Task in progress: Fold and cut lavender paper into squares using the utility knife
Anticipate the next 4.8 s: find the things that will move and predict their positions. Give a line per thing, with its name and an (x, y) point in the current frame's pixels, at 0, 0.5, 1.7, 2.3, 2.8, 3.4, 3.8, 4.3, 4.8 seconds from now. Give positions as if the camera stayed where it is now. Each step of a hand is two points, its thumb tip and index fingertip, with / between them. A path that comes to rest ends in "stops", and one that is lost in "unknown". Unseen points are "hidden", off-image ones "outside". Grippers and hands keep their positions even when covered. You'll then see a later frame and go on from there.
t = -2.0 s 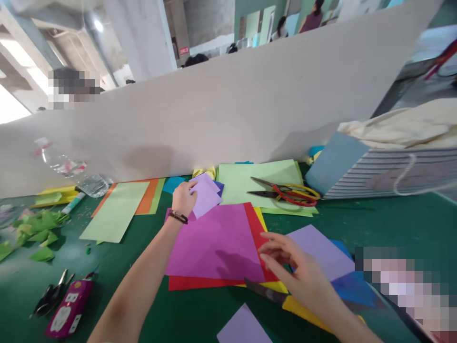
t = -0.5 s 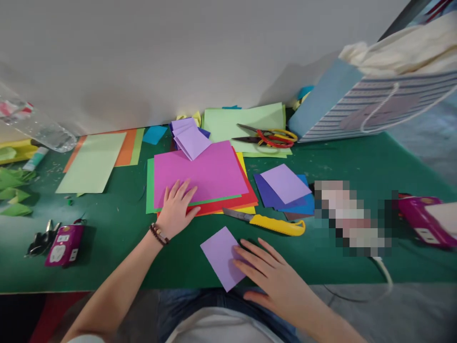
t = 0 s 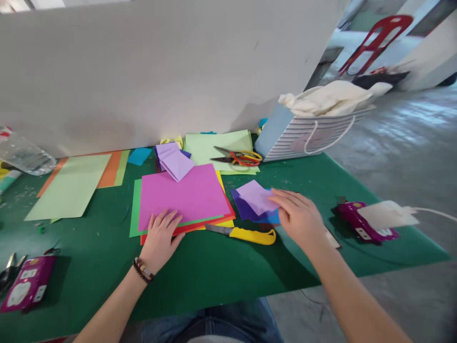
magenta paper sheet: (184, 197) (185, 198) (193, 218) (207, 284) (201, 261) (205, 261) (202, 263) (205, 268) (207, 268)
yellow utility knife: (241, 233) (241, 230) (260, 202) stops
stack of green, red and yellow sheets: (193, 221) (185, 221) (182, 198) stops
left hand: (181, 230)/(183, 216) (179, 224)/(181, 215) (126, 246)/(136, 247) (133, 318)/(136, 318) (193, 315)/(202, 292) (196, 300)/(203, 271) (198, 279)/(204, 263) (199, 281)/(208, 263) (200, 278)/(208, 260)
right hand: (282, 210)/(267, 202) (255, 236)/(248, 223) (251, 222)/(245, 222) (272, 312)/(258, 289) (247, 257)/(249, 247) (228, 276)/(226, 256) (234, 274)/(227, 250) (236, 277)/(227, 253) (234, 276)/(225, 250)

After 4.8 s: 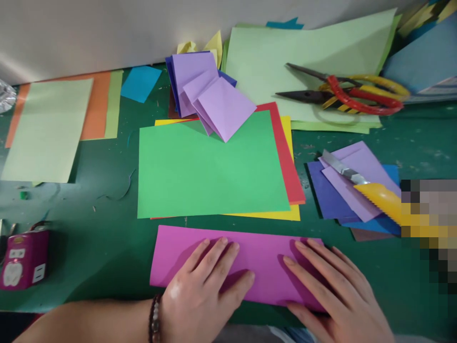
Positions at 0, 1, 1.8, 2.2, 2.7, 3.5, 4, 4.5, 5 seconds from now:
magenta paper sheet: (241, 267) (241, 266) (236, 261) (235, 259) (231, 257) (235, 251) stops
left hand: (237, 293)/(252, 273) (241, 293)/(251, 270) (243, 294)/(253, 266) stops
right hand: (288, 292)/(282, 261) (287, 290)/(284, 257) (285, 290)/(284, 254) (285, 289)/(285, 252) (284, 288)/(285, 250) (301, 289)/(307, 261) stops

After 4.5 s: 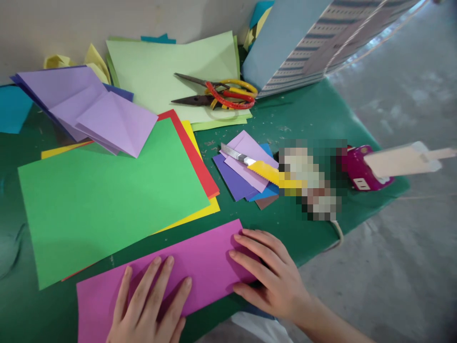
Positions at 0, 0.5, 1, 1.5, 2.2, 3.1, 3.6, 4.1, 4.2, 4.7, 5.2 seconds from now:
magenta paper sheet: (175, 276) (174, 277) (174, 277) (174, 277) (182, 290) (186, 285) (167, 306) (169, 304) (169, 304) (172, 303) (184, 289)
left hand: (187, 316)/(191, 282) (188, 314)/(191, 282) (187, 315)/(192, 281) (174, 310)/(190, 281) (187, 328)/(191, 286) (185, 339)/(190, 304) (114, 325)/(128, 289) (122, 299)/(121, 285) (122, 300)/(121, 285) (147, 341)/(157, 313) outside/(179, 315)
right hand: (234, 282)/(231, 255) (234, 281)/(231, 254) (235, 280)/(231, 255) (245, 269)/(238, 254) (230, 287)/(211, 274) (215, 282)/(183, 286) (216, 283)/(171, 285) (211, 286)/(160, 287) (210, 285)/(161, 286) (211, 282)/(172, 276) (211, 282)/(172, 276)

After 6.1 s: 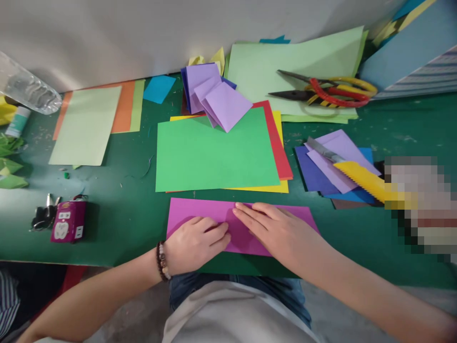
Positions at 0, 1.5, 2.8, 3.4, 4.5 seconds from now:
left hand: (222, 244)/(229, 238) (219, 233)/(232, 224) (223, 236)/(235, 220) (223, 235)/(238, 216) (208, 245)/(224, 231)
right hand: (262, 229)/(235, 212) (229, 247)/(230, 256) (314, 258)/(314, 267) (267, 235)/(259, 225) (266, 237)/(260, 226)

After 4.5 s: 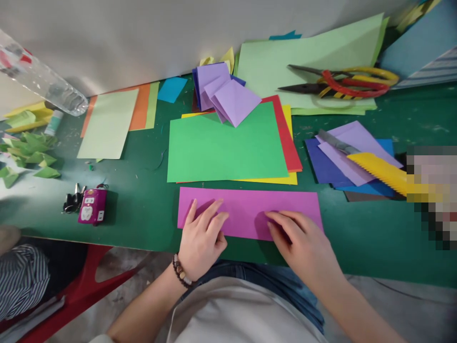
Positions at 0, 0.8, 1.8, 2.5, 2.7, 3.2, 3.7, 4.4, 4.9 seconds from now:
magenta paper sheet: (247, 214) (245, 215) (245, 215) (256, 219) (260, 225) (277, 216) (274, 225) (275, 232) (280, 236)
left hand: (215, 230)/(229, 216) (190, 231)/(203, 213) (169, 220)/(172, 202) (192, 215)/(187, 196) (198, 219)/(191, 198) (208, 233)/(206, 232) (202, 224)/(209, 225) (216, 222)/(217, 209) (229, 221)/(222, 225)
right hand: (272, 224)/(266, 214) (271, 225)/(265, 214) (272, 229)/(268, 217) (259, 222)/(253, 202) (247, 212)/(241, 207) (267, 224)/(254, 224) (266, 250)/(249, 243) (250, 188)/(251, 196) (240, 184)/(239, 188)

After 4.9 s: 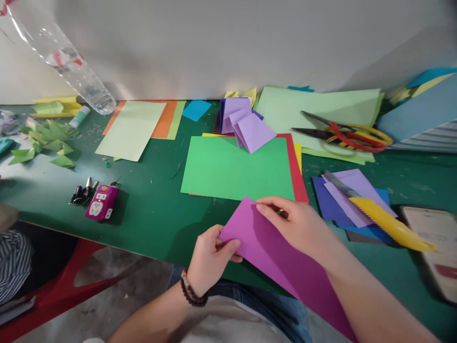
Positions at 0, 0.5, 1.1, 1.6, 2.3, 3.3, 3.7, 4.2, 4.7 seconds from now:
magenta paper sheet: (294, 261) (292, 254) (290, 253) (287, 249) (261, 234) (280, 232) (280, 233) (277, 235) (274, 235)
left hand: (244, 239)/(235, 242) (247, 243)/(239, 245) (240, 239)/(235, 240) (237, 243)/(233, 240) (202, 216)/(210, 217) (245, 247)/(264, 244) stops
right hand: (258, 205)/(255, 209) (246, 198)/(247, 207) (245, 197)/(243, 205) (249, 202)/(248, 209) (271, 226)/(265, 228) (280, 255)/(277, 256) (258, 254)/(256, 258) (233, 254)/(231, 258) (211, 252)/(209, 257)

